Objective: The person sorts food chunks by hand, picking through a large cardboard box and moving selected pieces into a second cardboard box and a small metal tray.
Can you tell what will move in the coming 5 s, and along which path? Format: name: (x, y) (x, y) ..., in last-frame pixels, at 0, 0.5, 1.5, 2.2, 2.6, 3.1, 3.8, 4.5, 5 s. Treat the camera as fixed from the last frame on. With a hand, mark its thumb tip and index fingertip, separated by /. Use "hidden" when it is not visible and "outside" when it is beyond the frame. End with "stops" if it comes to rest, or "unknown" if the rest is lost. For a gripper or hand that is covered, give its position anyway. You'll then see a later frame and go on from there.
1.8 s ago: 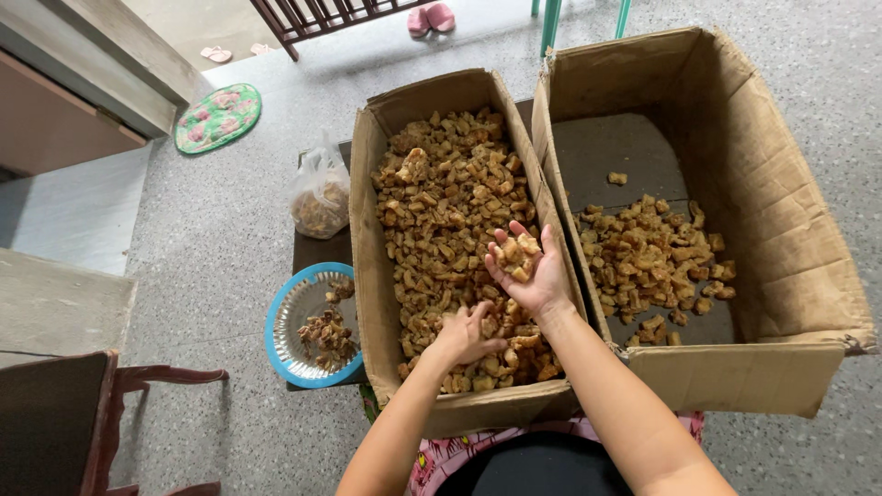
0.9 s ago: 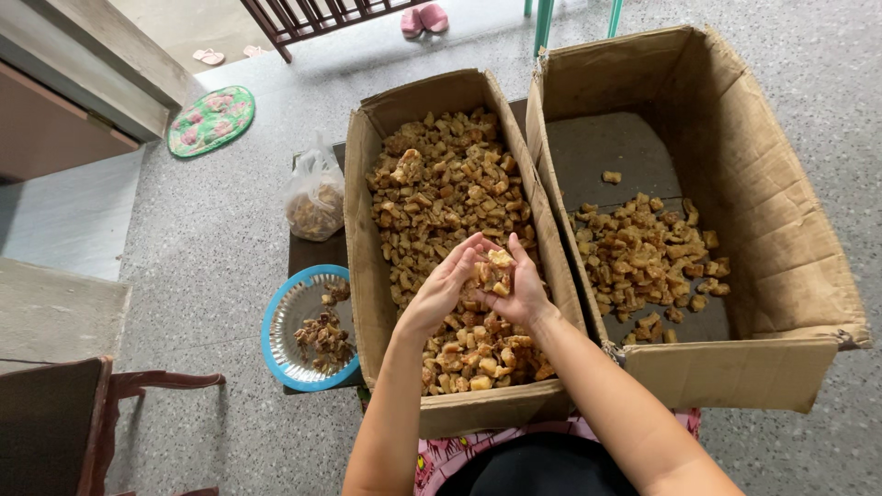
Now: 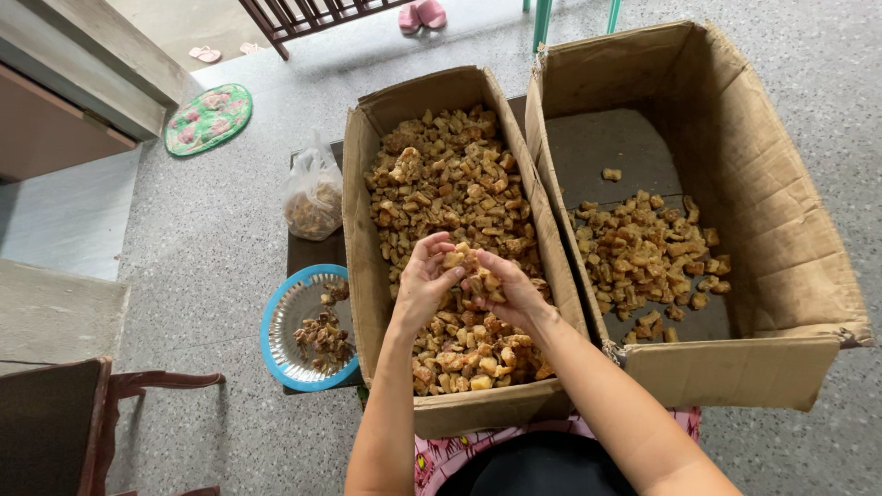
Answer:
handful of fried food chunks: (473, 276) (474, 269) (475, 279) (457, 275) (464, 277) (468, 279) (489, 274) (589, 227) hidden
left hand: (462, 267)/(449, 235) (450, 254)/(456, 244) (451, 268)/(450, 240) (455, 283)/(453, 256) (435, 271)/(433, 252) (455, 262)/(458, 263) (474, 256)/(476, 253) (484, 291)/(477, 270) (536, 356)/(533, 303)
right hand: (481, 252)/(463, 253) (475, 259)/(467, 254) (483, 250)/(470, 260) (462, 270)/(453, 271) (476, 264)/(453, 259) (468, 261)/(459, 263) (494, 244)/(473, 252) (597, 202)/(590, 201) (597, 219)/(601, 202)

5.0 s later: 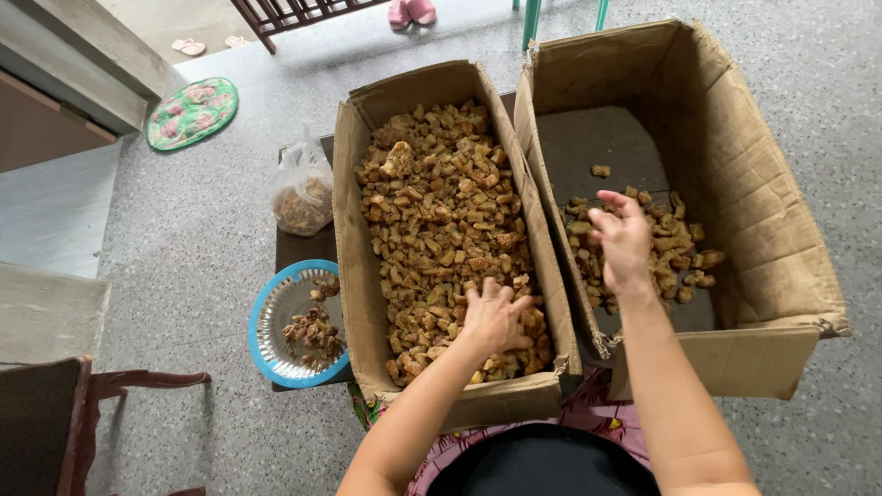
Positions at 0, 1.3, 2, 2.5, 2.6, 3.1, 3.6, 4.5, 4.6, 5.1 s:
left hand: (532, 349)/(528, 297) (429, 234)/(442, 238) (457, 258)/(453, 260) (477, 251)/(482, 238) (473, 242)/(485, 227) (389, 234)/(413, 227) (416, 240)/(445, 234) (429, 249)/(447, 250) (438, 250)/(454, 247) (434, 253)/(436, 251)
right hand: (593, 212)/(597, 195) (486, 238)/(462, 239) (475, 251)/(459, 254) (508, 225)/(470, 243) (504, 224)/(474, 248) (507, 225)/(470, 236) (481, 236)/(472, 253) (473, 242)/(468, 247) (477, 244)/(469, 258) (486, 238)/(471, 245)

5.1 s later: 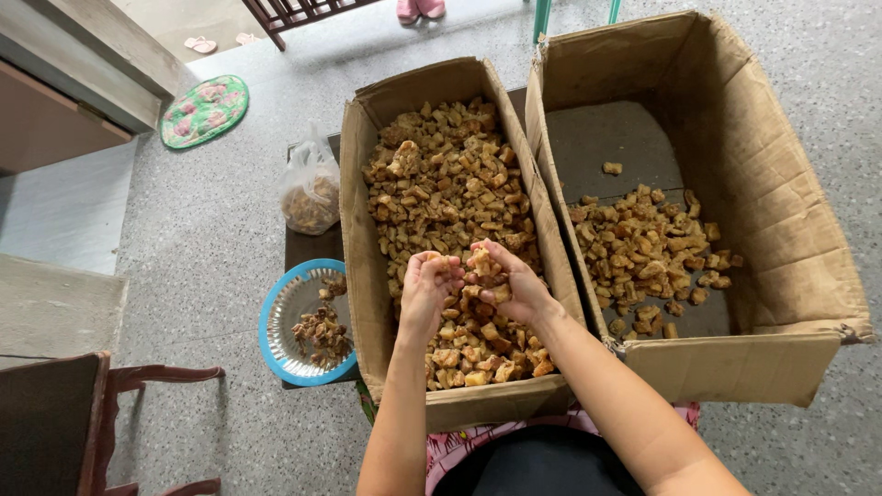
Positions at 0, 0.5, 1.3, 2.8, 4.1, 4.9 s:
handful of fried food chunks: (482, 273) (486, 274) (501, 256) hidden hidden hidden
handful of fried food chunks: hidden hidden hidden (478, 268) (489, 262) (457, 271)
left hand: (439, 257)/(441, 254) (469, 264)/(471, 254) (431, 261)/(429, 248) (468, 233)/(478, 240) (497, 287)/(484, 264) (452, 261)/(450, 255)
right hand: (491, 242)/(476, 248) (494, 246)/(490, 260) (513, 225)/(489, 227) (501, 231)/(468, 244) (528, 226)/(486, 232) (470, 259)/(459, 260)

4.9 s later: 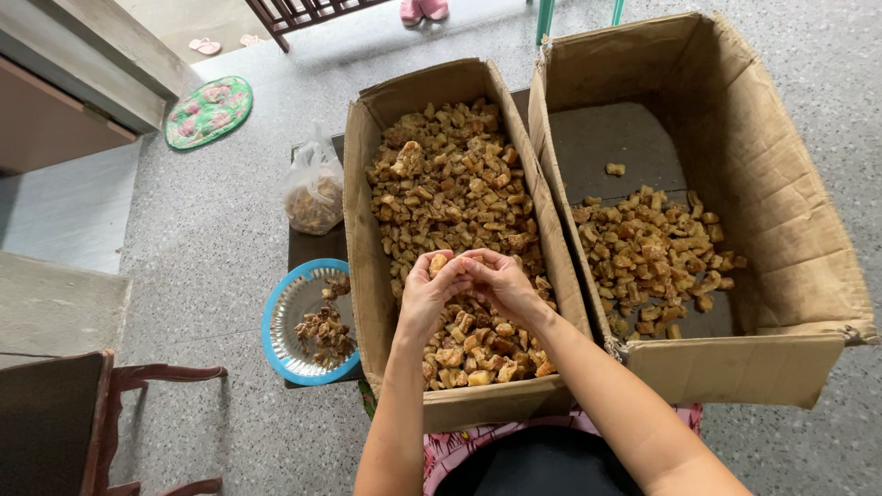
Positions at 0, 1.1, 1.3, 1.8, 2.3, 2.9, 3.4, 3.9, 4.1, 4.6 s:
handful of fried food chunks: (458, 270) (489, 267) (485, 269) (479, 272) (473, 273) (488, 271) (591, 223) hidden hidden hidden
left hand: (453, 260)/(451, 254) (422, 239)/(461, 227) (461, 252)/(452, 228) (456, 263)/(448, 237) (453, 259)/(459, 256) (471, 263)/(463, 235) (429, 270)/(423, 263) (483, 273)/(442, 239) (486, 286)/(450, 256) (491, 286)/(468, 242)
right hand: (471, 258)/(460, 260) (514, 229)/(485, 242) (500, 233)/(477, 249) (480, 250)/(471, 245) (474, 256)/(463, 254) (509, 231)/(470, 241) (608, 195)/(594, 196) (621, 226)/(631, 210) (536, 221)/(536, 212) (493, 248)/(480, 254)

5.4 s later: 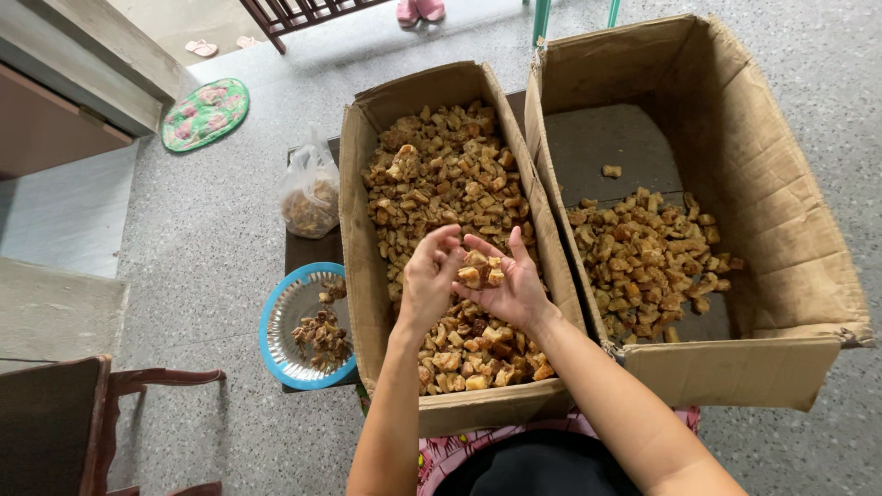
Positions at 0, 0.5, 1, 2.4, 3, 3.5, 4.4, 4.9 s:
handful of fried food chunks: (481, 270) (482, 283) (482, 279) (489, 262) (519, 253) (508, 259) (505, 262) (525, 240)
left hand: (463, 251)/(462, 228) (473, 271)/(484, 261) (468, 263)/(465, 253) (434, 281)/(439, 262) (470, 340)/(434, 292) (473, 358)/(433, 311) (456, 327)/(429, 308) (455, 270)/(440, 249)
right hand: (519, 229)/(467, 238) (508, 233)/(460, 253) (494, 241)/(464, 265) (515, 233)/(483, 237) (541, 224)/(518, 230) (528, 226)/(506, 231) (521, 229)/(503, 237) (548, 212)/(525, 213)

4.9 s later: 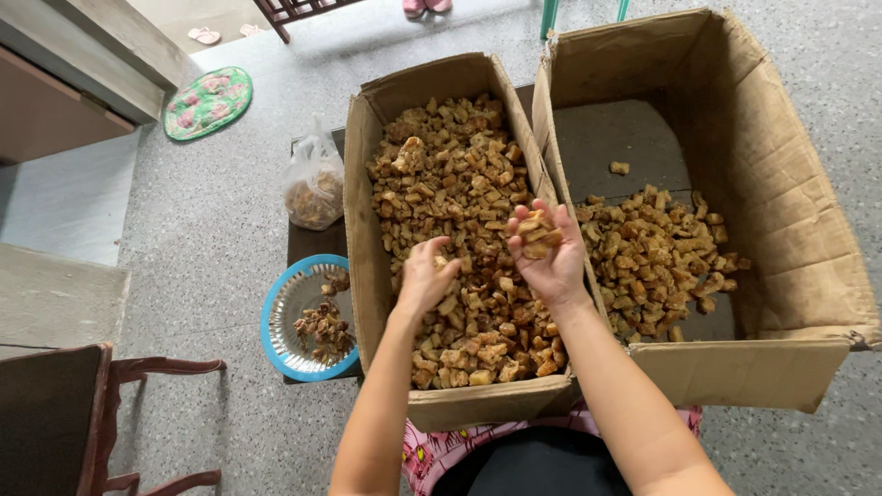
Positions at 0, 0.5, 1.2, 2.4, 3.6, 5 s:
handful of fried food chunks: (537, 234) (540, 238) (533, 254) (505, 259) stops
large clump of fried food: hidden (441, 270) (414, 307) (414, 307) (414, 307) hidden
left hand: (464, 263)/(449, 241) (505, 278)/(506, 250) (494, 317)/(505, 294) (468, 234)/(482, 201) (502, 264)/(503, 236) (433, 261)/(433, 255)
right hand: (562, 206)/(538, 207) (566, 206)/(541, 210) (555, 209)/(532, 214) (537, 219)/(495, 219) (532, 227)/(506, 217) (533, 223)/(505, 224)

